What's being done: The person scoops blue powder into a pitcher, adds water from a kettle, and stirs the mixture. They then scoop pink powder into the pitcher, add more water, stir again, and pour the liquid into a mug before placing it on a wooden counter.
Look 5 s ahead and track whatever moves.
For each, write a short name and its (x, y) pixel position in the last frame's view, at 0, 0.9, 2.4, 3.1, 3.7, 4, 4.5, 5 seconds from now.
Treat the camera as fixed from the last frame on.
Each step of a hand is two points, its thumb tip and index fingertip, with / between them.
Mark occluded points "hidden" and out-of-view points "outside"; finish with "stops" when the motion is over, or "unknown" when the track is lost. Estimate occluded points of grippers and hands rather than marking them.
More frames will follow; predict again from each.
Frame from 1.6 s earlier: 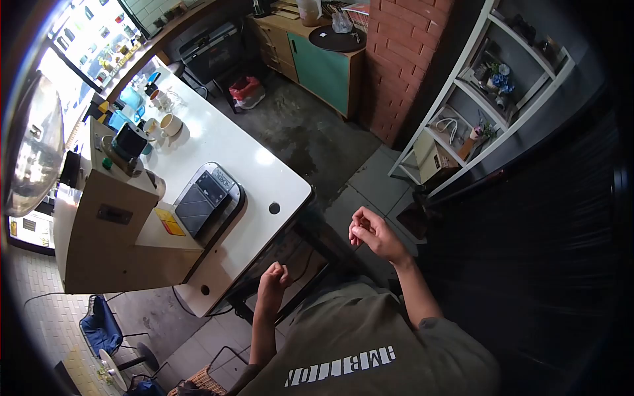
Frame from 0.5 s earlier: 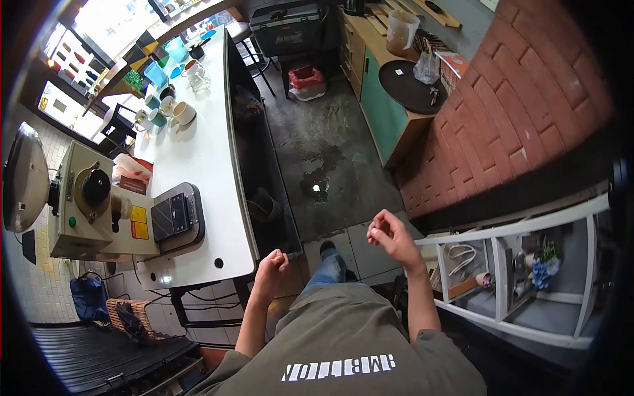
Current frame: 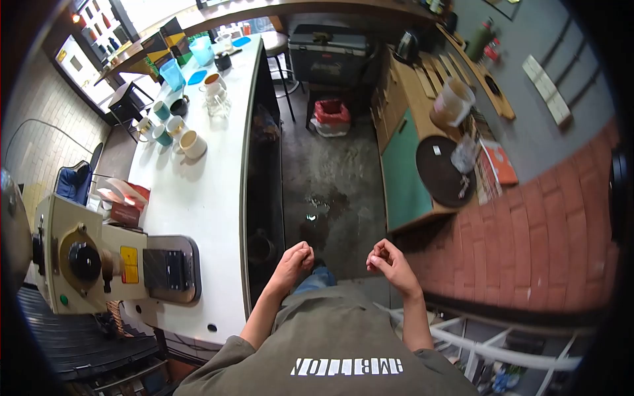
long metal spoon: hidden hidden (167, 58) (166, 48) (200, 33) (199, 36) (200, 41) (198, 44)
left hand: (308, 245)/(306, 256) (268, 114)/(270, 117) (218, 106)/(224, 107) (216, 106)/(222, 108) (213, 105)/(220, 105) (214, 106)/(221, 104) (218, 110)/(226, 112) (218, 111)/(226, 116)
right hand: (372, 256)/(376, 255) (340, 80)/(342, 79) (171, 55)/(168, 59) (166, 45)/(165, 47) (200, 30)/(199, 30) (200, 34)/(199, 33) (203, 39)/(200, 38) (201, 42)/(199, 40)

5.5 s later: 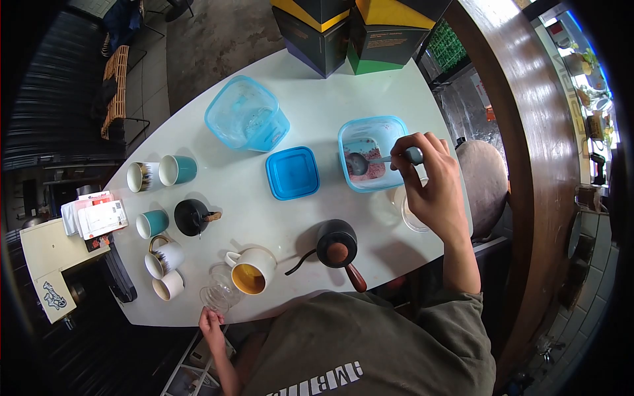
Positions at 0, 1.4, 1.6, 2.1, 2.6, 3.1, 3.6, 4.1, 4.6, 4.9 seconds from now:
clear glass pitcher: (222, 289) (222, 289) (222, 289) (222, 292) (215, 302) (211, 303) (220, 305) (220, 312) (226, 309) (227, 307)
long metal spoon: (381, 160) (414, 175) (373, 217) (215, 310) (205, 371) (405, 290) (383, 215) (390, 231) stops
black gooseneck kettle: (336, 244) (336, 244) (336, 244) (336, 244) (336, 244) (336, 244) (336, 244) (336, 244) (334, 243) (334, 268)
left hand: (209, 307)/(216, 313) (212, 305)/(218, 309) (214, 305)/(214, 304) (222, 304)/(215, 308) (223, 320)/(214, 322) (212, 323)/(207, 319) (220, 325)/(212, 324) (229, 333)/(219, 337) (233, 329)/(222, 333) (232, 325)/(223, 331)
right hand: (405, 162)/(401, 151) (486, 140)/(475, 134) (468, 162)/(451, 151) (226, 279)/(230, 272) (252, 366)/(234, 378) (464, 258)/(474, 242) (391, 192)/(403, 184) (369, 274)/(376, 264) (352, 259)/(347, 272) (357, 294)/(350, 305)

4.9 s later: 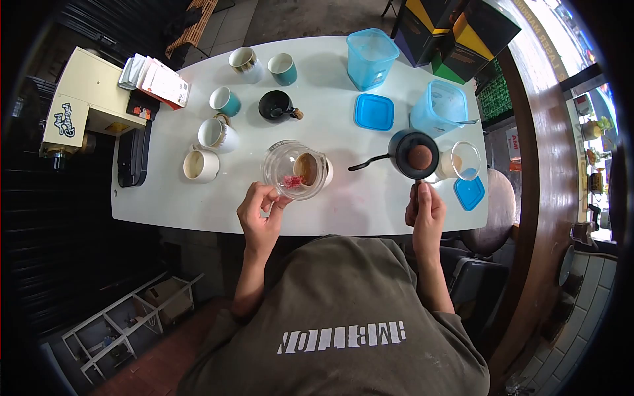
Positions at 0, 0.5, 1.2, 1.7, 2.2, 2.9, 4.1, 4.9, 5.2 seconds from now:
clear glass pitcher: (295, 169) (306, 171) (309, 173) (305, 168) (308, 168) (306, 168) (304, 169) (307, 172) (300, 173)
black gooseneck kettle: (413, 153) (395, 138) (381, 144) (402, 147) (406, 143) (393, 149) (370, 157) (373, 135) (380, 134)
left hand: (288, 192)/(275, 194) (297, 194)/(284, 192) (301, 197)/(288, 194) (298, 193)/(287, 191) (302, 192)/(290, 190) (300, 192)/(289, 192) (301, 195)/(288, 195) (298, 197)/(287, 197) (290, 196)/(278, 197)
right hand: (425, 181)/(412, 199) (406, 183)/(406, 181) (397, 191)/(398, 186) (414, 198)/(417, 188) (413, 195)/(420, 182) (405, 198)/(412, 186) (392, 204)/(397, 196) (393, 184)/(395, 182) (412, 165)/(397, 184)

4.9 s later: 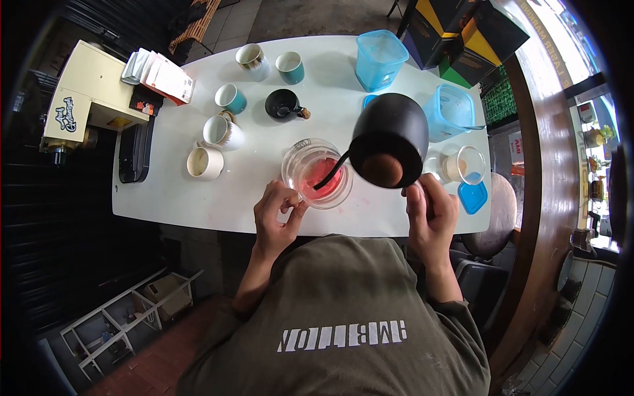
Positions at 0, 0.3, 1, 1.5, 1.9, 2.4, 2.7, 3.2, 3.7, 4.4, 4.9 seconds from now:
clear glass pitcher: (316, 173) (309, 174) (253, 174) (247, 178) (249, 174) (238, 170) (240, 166) (242, 158) (245, 157) (250, 155) (252, 155)
black gooseneck kettle: (389, 141) (398, 140) (400, 164) stops
small metal spoon: (293, 111) (293, 111) (293, 111) (293, 111) (293, 111) (292, 103) (265, 91) (254, 168) (257, 174) (261, 160) (264, 169)
left hand: (307, 198)/(295, 198) (298, 197)/(286, 198) (244, 189)/(234, 188) (234, 183)/(232, 185) (235, 182)/(231, 184) (227, 176)/(224, 180) (229, 175)/(224, 177) (236, 177)/(227, 176) unknown
right hand: (404, 188)/(405, 187) (422, 170)/(406, 188) (412, 183)/(399, 190) (413, 192)/(412, 202) (299, 118)/(311, 100) (289, 96)/(292, 94) (272, 85)/(271, 83) (262, 180)/(254, 173) (267, 172)/(260, 170) (267, 166)/(265, 160) (274, 166)/(272, 159)

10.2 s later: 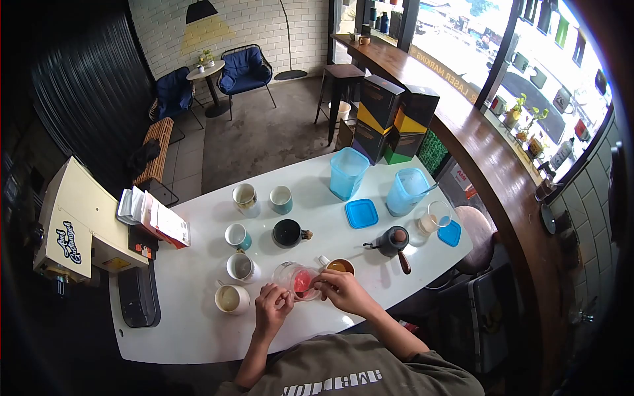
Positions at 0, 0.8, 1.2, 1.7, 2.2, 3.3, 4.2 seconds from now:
clear glass pitcher: (296, 281) (296, 281) (298, 281) (294, 282) (283, 285) (279, 226) (277, 215)
small metal spoon: (305, 291) (308, 290) (308, 291) (311, 284) (358, 259) (345, 273) (348, 274)
left hand: (291, 292)/(284, 296) (293, 292)/(287, 294) (293, 292)/(287, 295) (289, 293)/(282, 296) (278, 294)/(272, 297) (276, 223)/(269, 221) (281, 233)/(282, 227)
right hand: (319, 284)/(315, 279) (320, 283)/(316, 280) (320, 284)/(316, 280) (327, 274)/(321, 275) (368, 249)/(366, 253) (354, 270)/(353, 268) (356, 271)/(354, 269)

